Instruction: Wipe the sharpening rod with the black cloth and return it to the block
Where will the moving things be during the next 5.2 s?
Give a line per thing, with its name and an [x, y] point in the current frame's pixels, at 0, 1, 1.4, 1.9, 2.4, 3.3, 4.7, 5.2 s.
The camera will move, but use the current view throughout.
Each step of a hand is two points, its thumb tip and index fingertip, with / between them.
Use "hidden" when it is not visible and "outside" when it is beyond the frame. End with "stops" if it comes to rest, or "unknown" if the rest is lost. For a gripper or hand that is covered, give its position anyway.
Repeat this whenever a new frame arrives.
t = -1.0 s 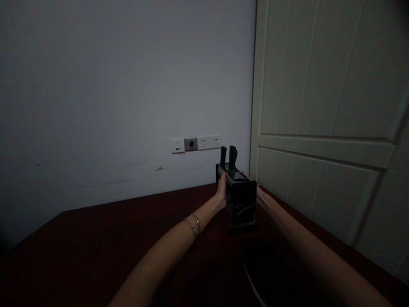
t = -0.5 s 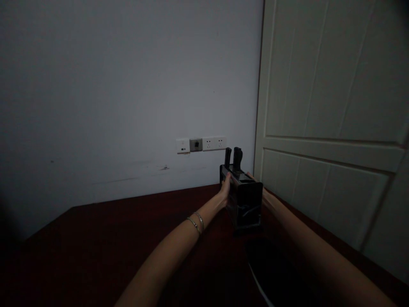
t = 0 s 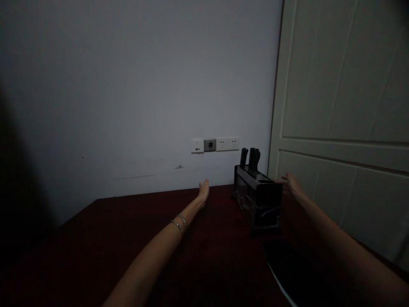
left hand: [207, 180]/[201, 182] [176, 215]/[173, 209] stops

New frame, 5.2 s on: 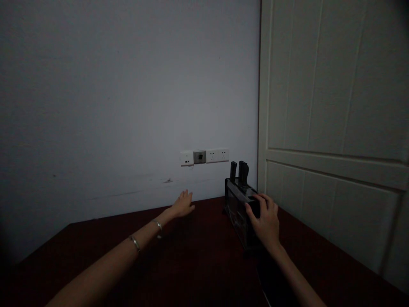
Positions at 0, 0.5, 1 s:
left hand: [193, 208]/[191, 194] [231, 170]/[225, 161] [237, 171]/[235, 168]

